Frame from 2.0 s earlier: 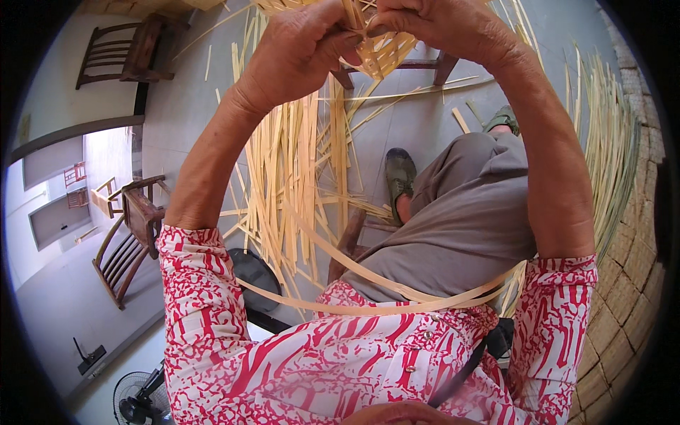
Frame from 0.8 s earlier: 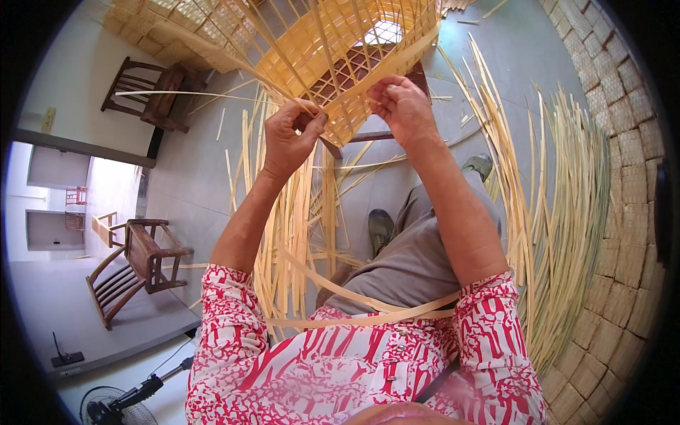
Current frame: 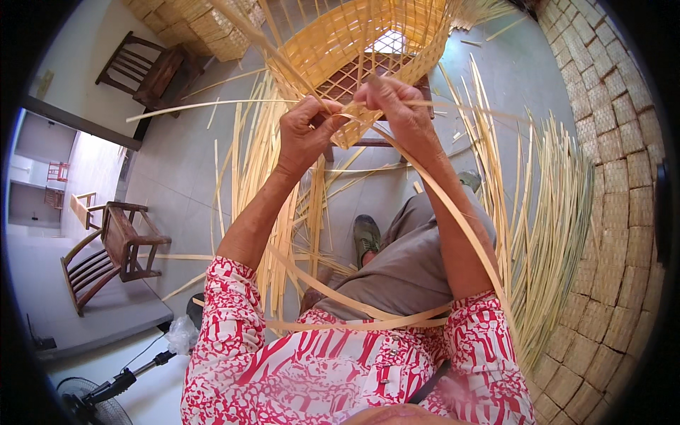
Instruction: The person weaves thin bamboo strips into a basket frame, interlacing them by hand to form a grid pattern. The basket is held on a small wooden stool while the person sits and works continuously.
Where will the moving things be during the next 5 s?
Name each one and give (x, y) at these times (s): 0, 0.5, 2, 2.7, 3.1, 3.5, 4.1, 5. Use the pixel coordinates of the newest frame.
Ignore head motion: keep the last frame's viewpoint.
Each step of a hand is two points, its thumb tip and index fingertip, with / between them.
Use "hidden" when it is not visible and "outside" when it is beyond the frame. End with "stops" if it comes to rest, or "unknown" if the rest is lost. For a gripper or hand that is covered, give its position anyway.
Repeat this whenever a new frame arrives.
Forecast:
woven bamboo basket: (359, 58) (363, 64) (352, 83) (343, 76) (365, 70) (363, 61) (376, 62) (372, 57)
bunch of thin bamboo weaving strips: (388, 107) (410, 91) (404, 86) (378, 93) (388, 80) (395, 81) (400, 74) (399, 97)
left hand: (345, 118)/(340, 110) (340, 115)/(335, 110) (278, 128)/(277, 123) (267, 96)/(254, 97) (272, 82)/(267, 79) (288, 75)/(274, 80) (285, 77)/(272, 77) (367, 89)/(361, 84)
right hand: (365, 88)/(361, 97) (408, 66)/(393, 78) (393, 74)/(390, 84) (392, 89)/(382, 88) (400, 77)/(389, 77) (408, 75)/(403, 76) (404, 71)/(399, 72) (408, 66)/(390, 57)

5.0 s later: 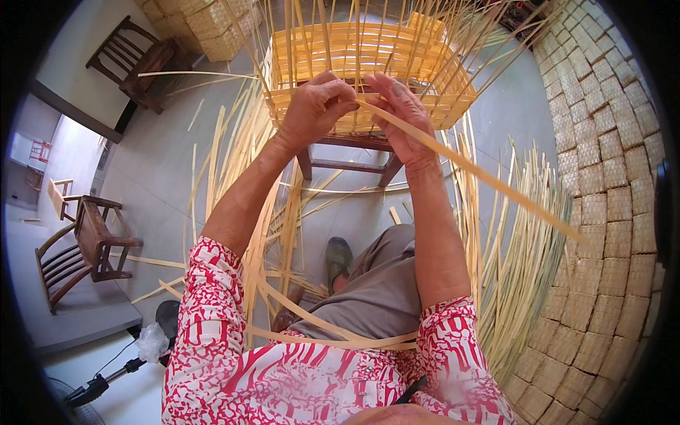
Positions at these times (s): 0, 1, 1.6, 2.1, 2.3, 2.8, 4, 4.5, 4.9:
woven bamboo basket: (367, 74) (368, 77) (370, 80) (375, 76) (371, 73) (354, 83) (342, 82) stops
bunch of thin bamboo weaving strips: (388, 117) (404, 97) (441, 121) (409, 99) (419, 107) (438, 108) (416, 117) (451, 118) (456, 123)
left hand: (357, 106)/(352, 100) (351, 90)/(357, 83) (396, 105)/(395, 98) (395, 105)/(389, 99) (396, 99)/(388, 96) (357, 94)/(355, 91) (389, 113)/(384, 109) (389, 113)/(381, 109) (390, 90)/(387, 89)
right hand: (400, 87)/(384, 77) (387, 105)/(389, 91) (450, 113)/(444, 104) (405, 91)/(406, 85) (436, 97)/(430, 95) (436, 111)/(431, 113) (399, 114)/(403, 115) (470, 107)/(464, 95) (490, 120)/(475, 115)

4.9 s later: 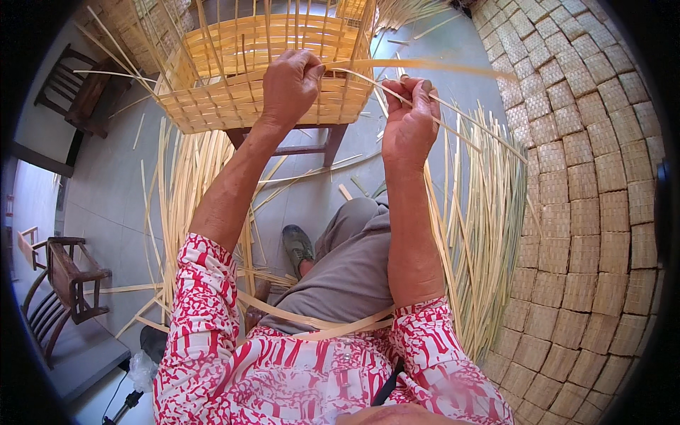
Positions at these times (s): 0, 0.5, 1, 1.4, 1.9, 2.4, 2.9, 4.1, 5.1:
woven bamboo basket: (266, 72) (257, 74) (254, 95) (259, 89) (257, 96) (278, 132) (294, 153) (238, 77) (235, 64)
bunch of thin bamboo weaving strips: (393, 90) (371, 96) (333, 123) (313, 122) (306, 130) (293, 146) hidden (304, 91) (302, 112)
left hand: (320, 68)/(317, 67) (278, 82)/(276, 75) (252, 121)/(249, 103) (303, 119)/(300, 115) (289, 130)/(292, 123) (278, 154)/(283, 147) (286, 151)/(285, 131) (239, 124)/(237, 121) (247, 123)/(244, 121)
right hand: (429, 83)/(412, 80) (358, 98)/(371, 81) (318, 123)/(324, 123) (310, 126)/(313, 125) (311, 133)/(312, 130) (299, 141)/(326, 136) (303, 141)/(327, 130) (328, 83)/(317, 78) (297, 75)/(294, 64)

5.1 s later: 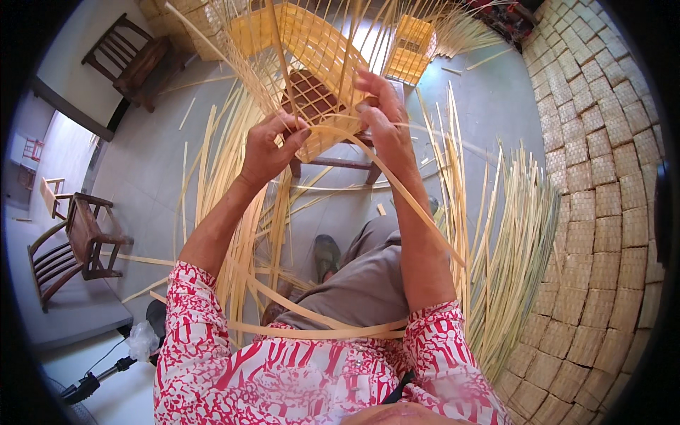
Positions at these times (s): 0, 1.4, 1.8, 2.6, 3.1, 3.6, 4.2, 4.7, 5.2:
woven bamboo basket: (303, 74) (328, 85) (324, 83) (305, 90) (307, 103) (336, 84) (335, 92) (326, 93) (323, 119)
bunch of thin bamboo weaving strips: (361, 133) (393, 108) (392, 107) (366, 95) (358, 117) (363, 129) (362, 129) (354, 126) (341, 142)
left hand: (307, 133)/(304, 130) (317, 129)/(316, 124) (313, 121)/(310, 116) (261, 108)/(261, 109) (260, 112)/(259, 95) (293, 121)/(275, 98) (294, 116)/(273, 95) (345, 126)/(348, 117) (330, 148)/(334, 143)
right hand: (363, 99)/(360, 87) (443, 77)/(428, 77) (451, 103)/(434, 93) (378, 93)/(388, 76) (376, 119)/(376, 120) (382, 135)/(374, 132) (375, 131)/(372, 131) (360, 130)/(360, 128) (354, 139)/(358, 135)

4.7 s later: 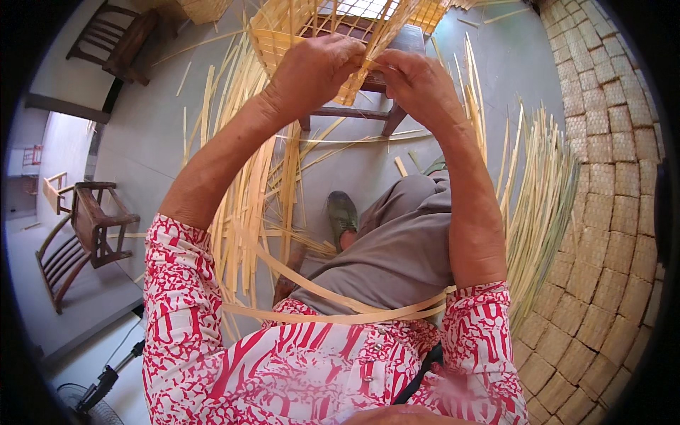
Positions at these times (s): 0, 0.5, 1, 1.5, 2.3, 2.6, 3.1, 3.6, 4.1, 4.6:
woven bamboo basket: (335, 27) (333, 53) (341, 109) (344, 113) (344, 25) (340, 16) outside outside outside outside
bunch of thin bamboo weaving strips: (372, 64) (356, 81) (338, 108) (337, 111) (352, 34) (340, 33) (367, 46) (356, 55) (361, 38) (342, 24)
left hand: (361, 62)/(363, 52) (343, 88)/(348, 83) (323, 115)/(328, 103) (340, 110)/(346, 77) (296, 52)/(293, 51) (301, 47)/(298, 48) (324, 52)/(319, 48) (323, 49)/(319, 46) (322, 39)/(319, 37) (320, 33)/(317, 33)
right hand: (379, 69)/(378, 67) (373, 78)/(376, 73) (353, 101)/(372, 93) (349, 99)/(365, 93) (372, 71)/(368, 69) (346, 69)/(334, 64) (384, 38)/(379, 32) (358, 25)/(344, 16) (379, 32)/(371, 29) (361, 31)/(363, 28)

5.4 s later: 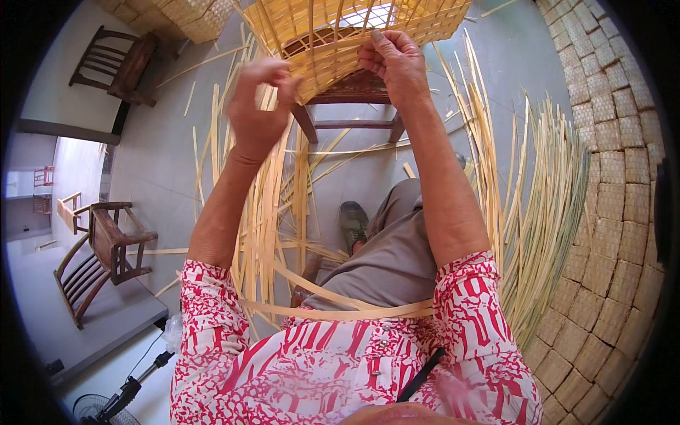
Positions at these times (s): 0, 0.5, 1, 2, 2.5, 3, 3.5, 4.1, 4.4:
woven bamboo basket: (351, 27) (363, 17) (360, 11) (360, 45) (355, 59) (389, 93) (348, 85) (300, 79) (300, 79)
bunch of thin bamboo weaving strips: (345, 45) (359, 40) (353, 33) (360, 36) hidden hidden hidden hidden hidden
long flat bamboo strip: (324, 293) (324, 293) (324, 293) (324, 293) (324, 293) (324, 293) (334, 276) (284, 193) (283, 169)
long flat bamboo strip: (329, 314) (329, 314) (329, 314) (329, 314) (329, 314) (329, 314) (329, 314) (319, 246) (329, 233)
left hand: (305, 73)/(296, 57) (343, 46)/(346, 39) (349, 49)/(349, 45) (344, 43)/(348, 32) (327, 45)/(315, 45) (261, 94)/(255, 80) (294, 270)/(291, 262) (338, 219)/(328, 212) (355, 206)/(346, 195)
right hand: (376, 33)/(376, 39) (370, 37)/(367, 43) (361, 23)/(362, 30) (372, 22)/(372, 27) (404, 51)/(400, 51) (360, 126)/(359, 125) (360, 137)/(361, 140) (386, 233)/(390, 237) (394, 227)/(401, 225)

